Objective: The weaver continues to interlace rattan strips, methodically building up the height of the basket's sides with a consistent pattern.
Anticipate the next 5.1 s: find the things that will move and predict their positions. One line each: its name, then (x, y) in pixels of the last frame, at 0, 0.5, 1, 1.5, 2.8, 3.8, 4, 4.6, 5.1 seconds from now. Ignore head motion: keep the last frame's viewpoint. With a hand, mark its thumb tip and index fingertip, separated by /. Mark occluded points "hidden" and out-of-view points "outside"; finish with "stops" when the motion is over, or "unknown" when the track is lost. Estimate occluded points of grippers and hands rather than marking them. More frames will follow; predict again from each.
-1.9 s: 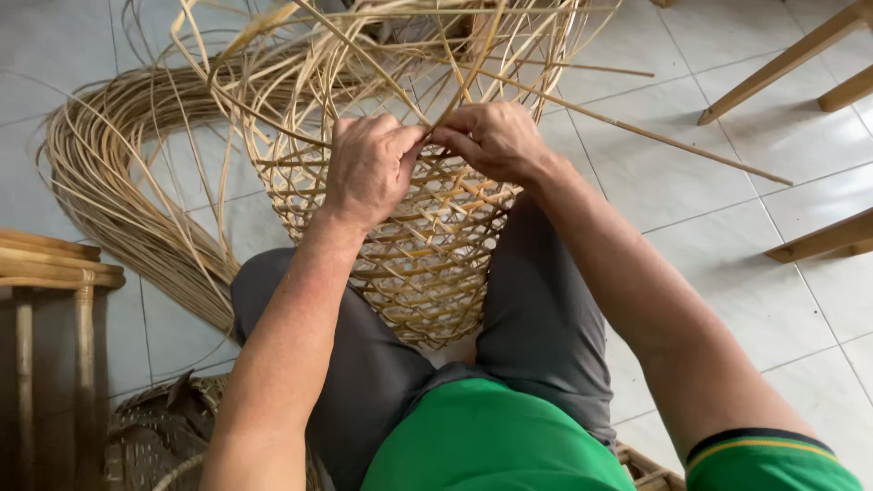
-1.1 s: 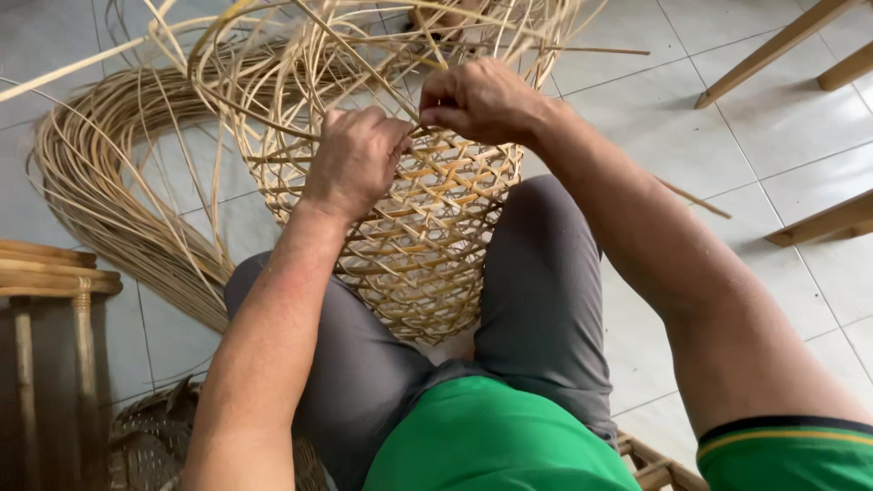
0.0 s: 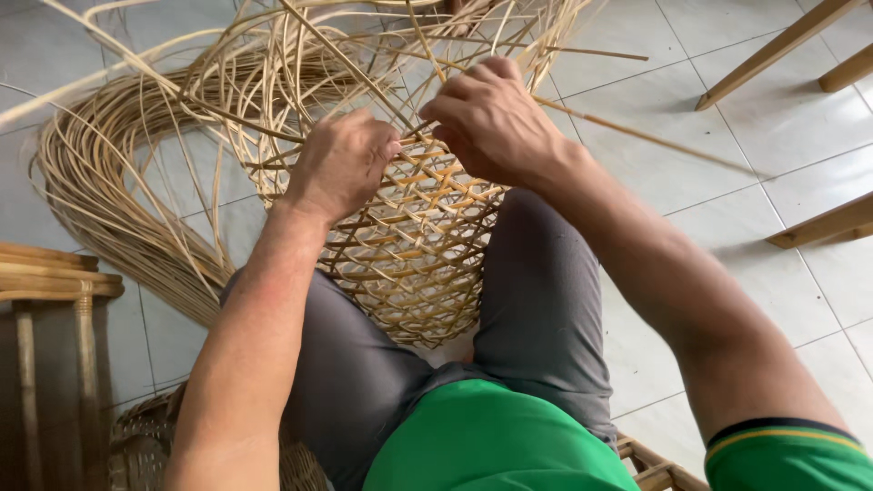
open-weave rattan basket: (409, 235) (401, 237) (398, 241) (401, 240) (392, 247) (407, 245) (404, 244) (396, 242) (396, 239)
left hand: (397, 146)/(386, 153) (383, 165)/(380, 170) (376, 165)/(373, 170) (381, 162)/(377, 170) (384, 161)/(376, 169) (409, 178)/(401, 182) (407, 173)/(399, 182) (384, 151)/(383, 158) (382, 158)/(382, 162)
right hand: (437, 132)/(425, 122) (445, 208)/(449, 112) (452, 208)/(452, 137) (479, 171)/(467, 129) (437, 153)/(431, 151) (480, 135)/(493, 144) (473, 177)/(517, 110) (420, 160)/(407, 131) (383, 128)/(403, 157)

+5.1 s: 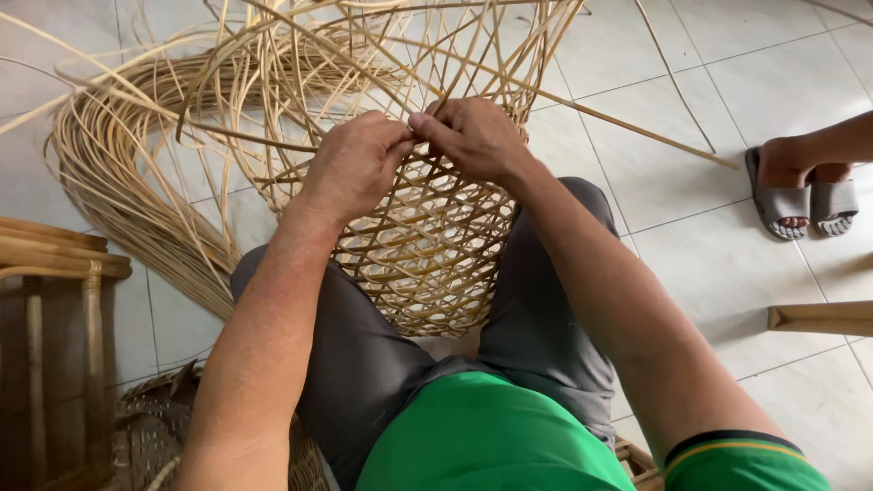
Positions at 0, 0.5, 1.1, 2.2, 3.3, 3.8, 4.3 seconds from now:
left hand: (408, 147)/(407, 151) (414, 136)/(408, 150) (410, 153)/(403, 166) (332, 199)/(327, 186) (372, 116)/(354, 127) (281, 290)/(250, 304) (102, 230)/(90, 229)
right hand: (412, 117)/(428, 147) (413, 124)/(430, 154) (447, 145)/(427, 120) (412, 133)/(415, 138) (416, 131)/(425, 139) (415, 133)/(421, 135) (420, 127)/(412, 124)

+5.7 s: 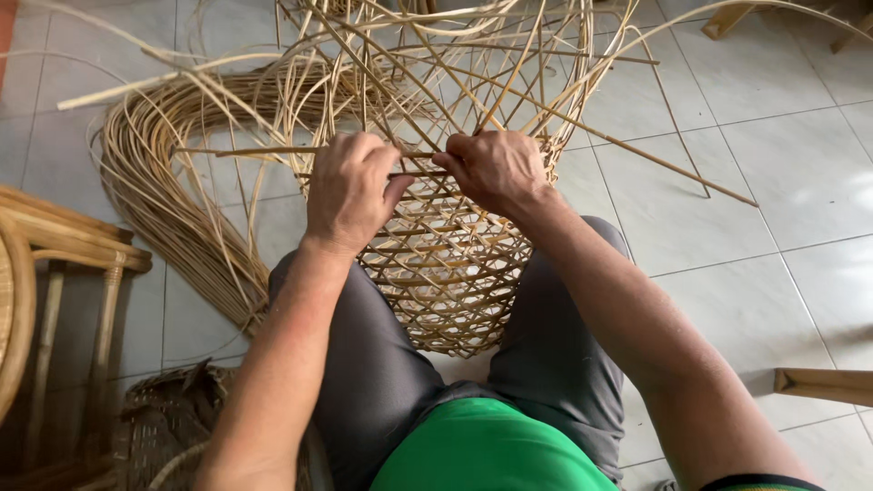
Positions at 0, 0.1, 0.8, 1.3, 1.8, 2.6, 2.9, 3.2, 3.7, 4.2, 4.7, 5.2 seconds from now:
open-weave rattan basket: (436, 245) (436, 245) (435, 246) (437, 248) (443, 246) (437, 246) (441, 245) (440, 244) (445, 238) (416, 239) (423, 238) (428, 240)
left hand: (413, 168)/(392, 154) (415, 177)/(385, 149) (434, 172)/(404, 132) (411, 172)/(412, 171) (406, 172)/(405, 177) (428, 177)/(414, 175) (433, 177)/(414, 174) (438, 158)/(412, 175) (435, 153)/(411, 172) (453, 142)/(429, 167) (455, 149)/(429, 172) (427, 167)/(412, 187)
right hand: (441, 151)/(465, 167) (440, 151)/(464, 166) (435, 152)/(460, 167) (435, 155)/(460, 168) (435, 155)/(459, 168) (442, 158)/(466, 171) (444, 159)/(466, 172) (447, 171)/(451, 161) (508, 188)/(560, 126) (473, 216)/(533, 133) (465, 182)/(464, 148) (463, 164)/(448, 163)

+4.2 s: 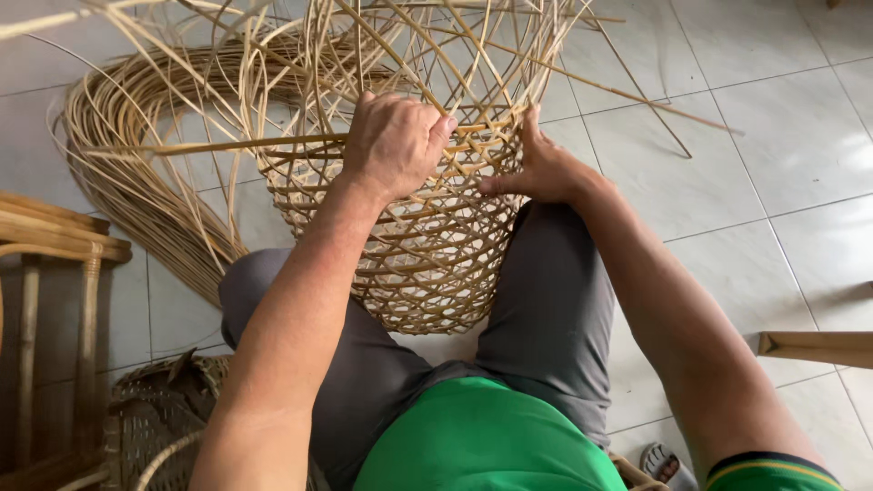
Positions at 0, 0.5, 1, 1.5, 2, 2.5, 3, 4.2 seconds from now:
left hand: (450, 121)/(425, 148) (452, 128)/(424, 154) (423, 149)/(407, 171) (405, 154)/(402, 170) (447, 150)/(413, 172) (445, 140)/(414, 170) (447, 129)/(411, 161) (442, 131)/(425, 144)
right hand: (473, 199)/(531, 108) (463, 164)/(462, 127) (462, 144)/(445, 144) (443, 133)/(445, 157) (452, 137)/(443, 121) (462, 147)/(465, 113) (443, 100)/(439, 90) (395, 75)/(375, 77)

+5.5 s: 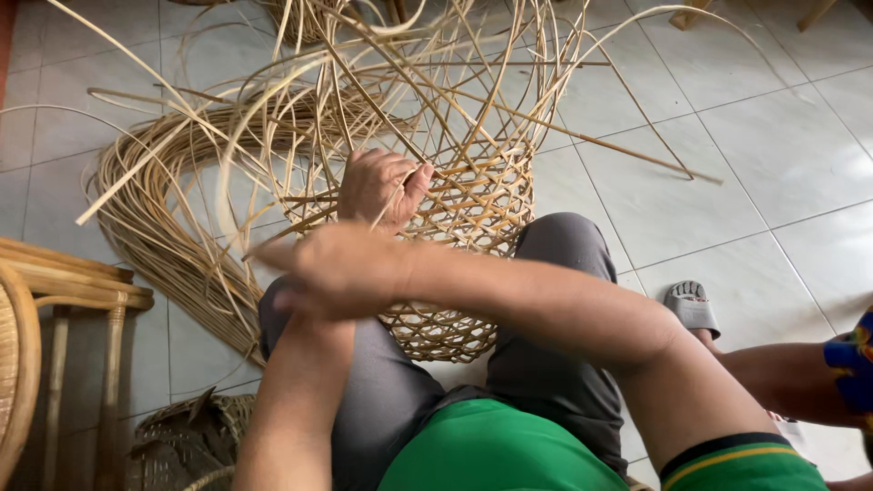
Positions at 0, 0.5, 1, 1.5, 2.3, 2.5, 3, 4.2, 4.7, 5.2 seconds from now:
left hand: (431, 169)/(410, 187) (431, 164)/(413, 185) (432, 168)/(405, 194) (436, 174)/(411, 188) (432, 184)/(422, 142) (429, 179)/(424, 147) (416, 180)/(424, 155) (403, 185)/(416, 177) (409, 184)/(420, 180) (400, 185)/(424, 187)
right hand: (273, 294)/(248, 254) (248, 393)/(241, 397) (239, 196)/(223, 209) (421, 160)/(426, 162) (424, 149)/(436, 165) (437, 168)/(432, 169) (446, 157)/(436, 147) (429, 152)/(443, 163) (424, 174)/(449, 169) (438, 156)/(447, 168)

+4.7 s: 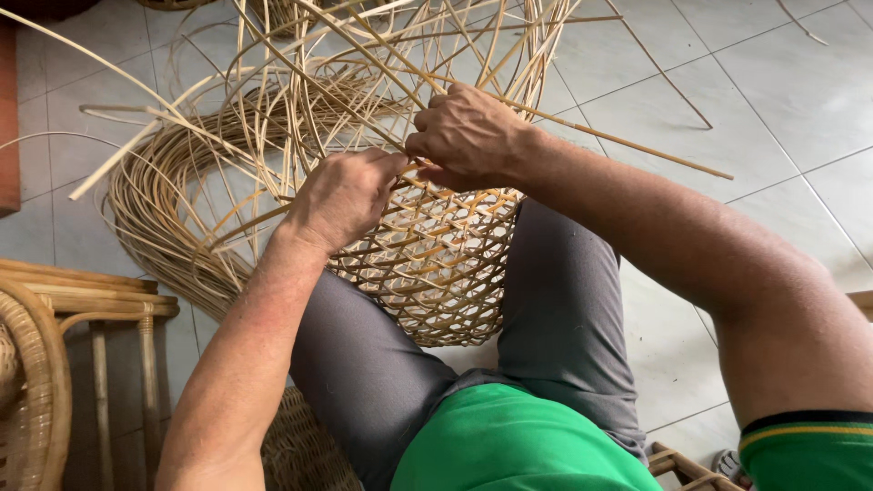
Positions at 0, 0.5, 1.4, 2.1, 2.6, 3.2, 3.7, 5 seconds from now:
right hand: (409, 163)/(436, 155) (422, 143)/(433, 154) (476, 198)/(467, 132) (471, 168)/(442, 160) (460, 165)/(444, 153) (554, 40)/(561, 18) unknown

